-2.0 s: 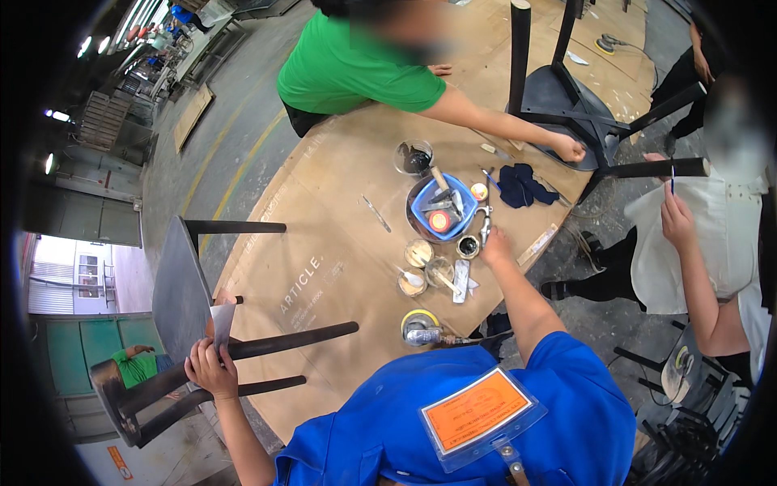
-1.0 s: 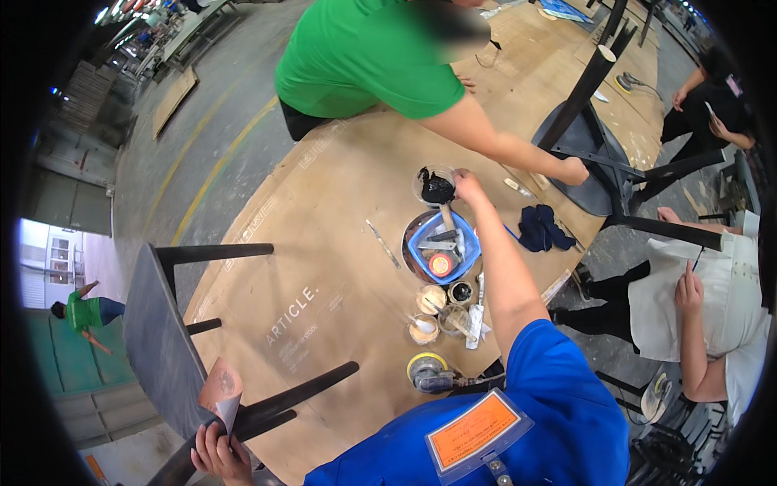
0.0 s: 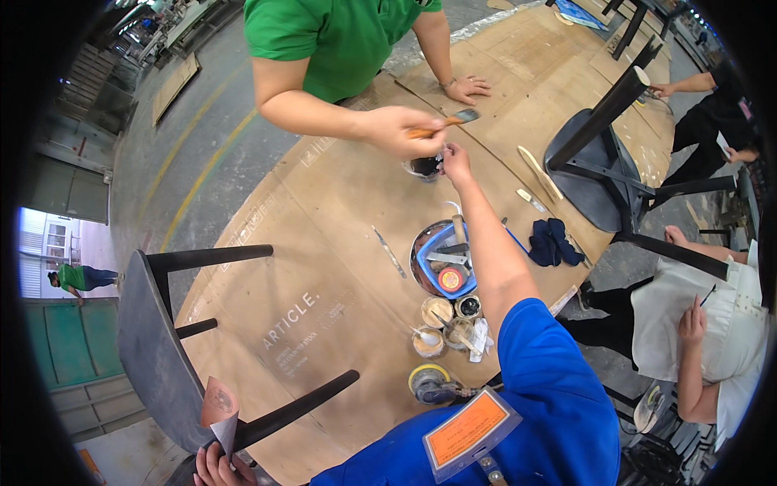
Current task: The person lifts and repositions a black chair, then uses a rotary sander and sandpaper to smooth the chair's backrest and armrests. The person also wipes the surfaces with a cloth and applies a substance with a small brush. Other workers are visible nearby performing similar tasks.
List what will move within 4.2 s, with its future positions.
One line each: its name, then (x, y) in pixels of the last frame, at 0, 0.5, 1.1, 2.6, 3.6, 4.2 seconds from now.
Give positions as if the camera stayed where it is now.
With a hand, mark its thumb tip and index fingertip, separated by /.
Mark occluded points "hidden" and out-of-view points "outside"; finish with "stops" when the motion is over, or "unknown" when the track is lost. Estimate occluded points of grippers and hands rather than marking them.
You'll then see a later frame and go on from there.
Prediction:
sandpaper sheet: (220, 412) (218, 415) (304, 364) (361, 343) stops
clear cup of black filler: (424, 162) (427, 156) (427, 156) (428, 156) (432, 171) (437, 173)
putty cup with white spoon: (427, 341) (427, 341) (427, 341) (382, 220) (416, 209) (420, 209)
left hand: (231, 454)/(223, 454) (221, 455)/(211, 454) (296, 389)/(290, 384) (371, 225)/(368, 223) (404, 216)/(398, 208) (409, 223)/(397, 219)
right hand: (444, 147)/(441, 147) (453, 152)/(455, 151) (485, 296)/(494, 298) (445, 148)/(447, 143) (454, 162)/(449, 154) (458, 167)/(458, 159)

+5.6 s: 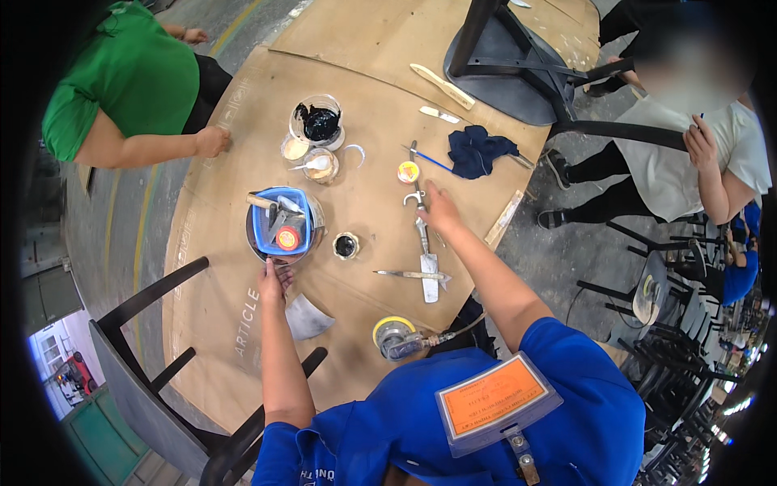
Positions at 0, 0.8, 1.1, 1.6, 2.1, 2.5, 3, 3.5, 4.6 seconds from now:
black wooden chair: (152, 401) (152, 401) (152, 401) (152, 401) (152, 401) (152, 401) (152, 401) (171, 418) (188, 472)
metal air blow gun: (419, 213) (365, 231) (365, 231) (365, 231) (365, 231) (365, 231) hidden hidden hidden
dark blue cloth: (480, 149) (476, 146) (381, 169) (361, 182) stops
thin blue brush: (430, 159) (430, 159) (414, 200) (373, 227) (373, 227) hidden hidden hidden hidden
folded white sandpaper strip: (430, 277) (428, 284) (424, 287) (405, 285) (368, 287) stops
slim metal scraper: (409, 275) (391, 275) (383, 279) (343, 284) (357, 295) (357, 295) hidden hidden hidden
flat wooden stick: (505, 217) (505, 217) (505, 217) (505, 217) (505, 213) (426, 164) hidden hidden (447, 125)
left hand: (269, 259)/(278, 263) (422, 292)/(427, 283) (416, 296)/(420, 288) (365, 302)/(367, 296) (345, 356)/(340, 343) (351, 393)/(339, 383) (237, 451)/(233, 438) (197, 417)/(187, 393) (183, 461)/(177, 433)
right hand: (418, 214)/(424, 182) (451, 168)/(474, 140) (364, 199)/(373, 168) (407, 288)/(411, 274) (492, 216)/(509, 212) (418, 163)/(439, 144) outside unknown

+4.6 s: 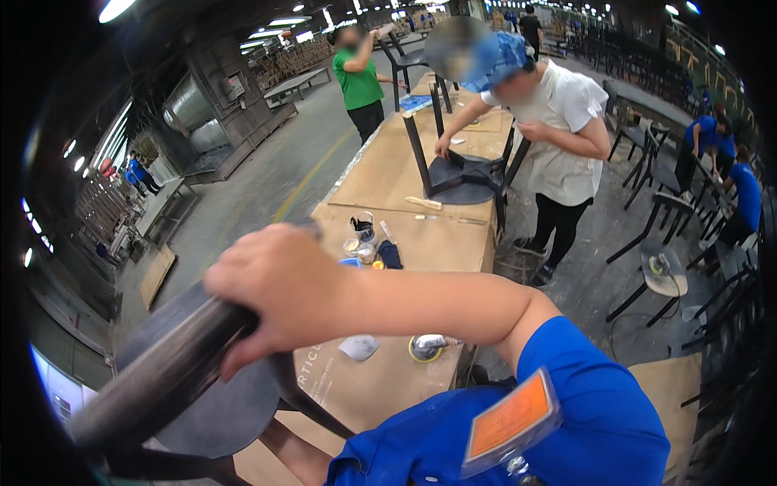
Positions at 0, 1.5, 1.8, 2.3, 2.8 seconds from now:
black wooden chair: (212, 395) (437, 261) (448, 259) (479, 241) (455, 245)
left hand: (213, 392)/(224, 374) (435, 238)/(434, 252) (442, 254)/(418, 248) (461, 232)/(441, 209) (451, 231)/(443, 215)
right hand: (242, 373)/(240, 297) (566, 303)/(554, 309) (567, 300)/(554, 306) (565, 299)/(553, 311) (529, 299)/(524, 307)

